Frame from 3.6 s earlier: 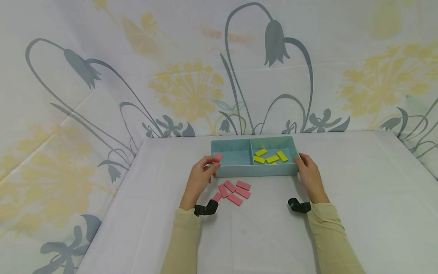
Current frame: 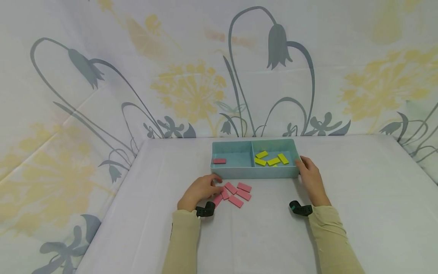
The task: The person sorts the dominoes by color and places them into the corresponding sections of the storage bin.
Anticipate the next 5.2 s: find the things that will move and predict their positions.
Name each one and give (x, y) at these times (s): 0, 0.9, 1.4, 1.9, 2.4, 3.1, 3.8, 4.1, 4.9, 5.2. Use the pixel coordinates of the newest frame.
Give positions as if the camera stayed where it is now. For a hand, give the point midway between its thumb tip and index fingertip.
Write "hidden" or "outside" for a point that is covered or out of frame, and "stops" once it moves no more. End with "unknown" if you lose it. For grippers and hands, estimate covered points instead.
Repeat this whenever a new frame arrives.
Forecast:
pink domino: (225, 194) (223, 190) (222, 190) (222, 188) (220, 190) (224, 193) (226, 189) (227, 182) (228, 176) (228, 173)
left hand: (225, 185) (229, 191) (228, 191) (227, 189) (226, 190) (226, 189) (226, 183) (226, 175) (227, 170) (227, 166)

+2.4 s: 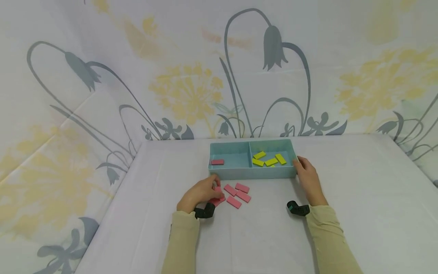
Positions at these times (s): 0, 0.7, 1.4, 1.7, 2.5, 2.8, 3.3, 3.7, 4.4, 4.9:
pink domino: (218, 190) (221, 193) (223, 190) (224, 183) (225, 177) (225, 174) (225, 171) (223, 168) stops
left hand: (224, 190) (224, 190) (224, 183) (224, 175) (224, 171) (224, 167) (223, 166) (221, 165) (218, 164) (223, 165)

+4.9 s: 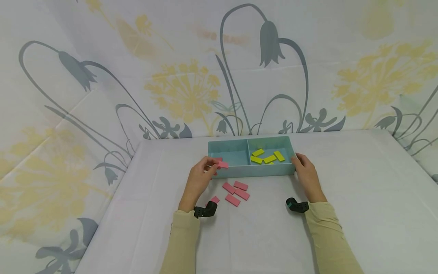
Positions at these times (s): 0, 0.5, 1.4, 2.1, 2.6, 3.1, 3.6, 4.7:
pink domino: (222, 164) (222, 158) stops
left hand: (221, 163) (221, 161) (226, 163) (226, 162) (224, 161) (224, 162) (227, 168) (227, 184)

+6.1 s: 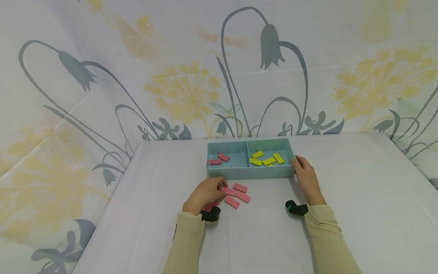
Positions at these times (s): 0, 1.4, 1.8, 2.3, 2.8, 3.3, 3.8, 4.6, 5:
pink domino: (229, 191) (231, 187) (232, 184) (232, 179) (231, 174) (232, 163) (233, 158) (229, 160) (233, 164)
left hand: (228, 190) (229, 183) (228, 179) (230, 177) (229, 172) (230, 163) stops

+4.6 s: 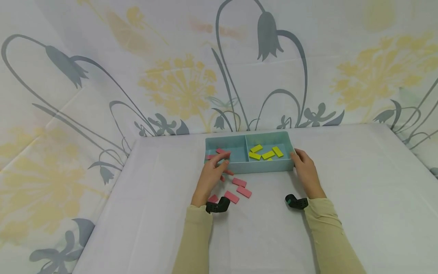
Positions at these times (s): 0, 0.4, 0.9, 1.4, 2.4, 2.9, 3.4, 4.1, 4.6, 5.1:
left hand: (231, 156) (230, 157) (232, 159) (232, 160) (237, 176) (238, 179) (237, 182) (236, 184) (236, 181) (239, 179)

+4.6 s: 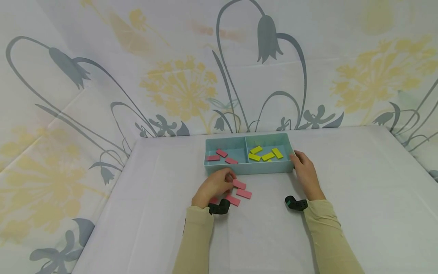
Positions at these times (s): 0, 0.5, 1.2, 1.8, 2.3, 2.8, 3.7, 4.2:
pink domino: (239, 184) (240, 184) (239, 179) (240, 176) (238, 166) (238, 164) (236, 154) (238, 157)
left hand: (235, 182) (238, 180) (236, 178) (237, 174) (236, 166) (236, 163) (234, 159) (234, 158)

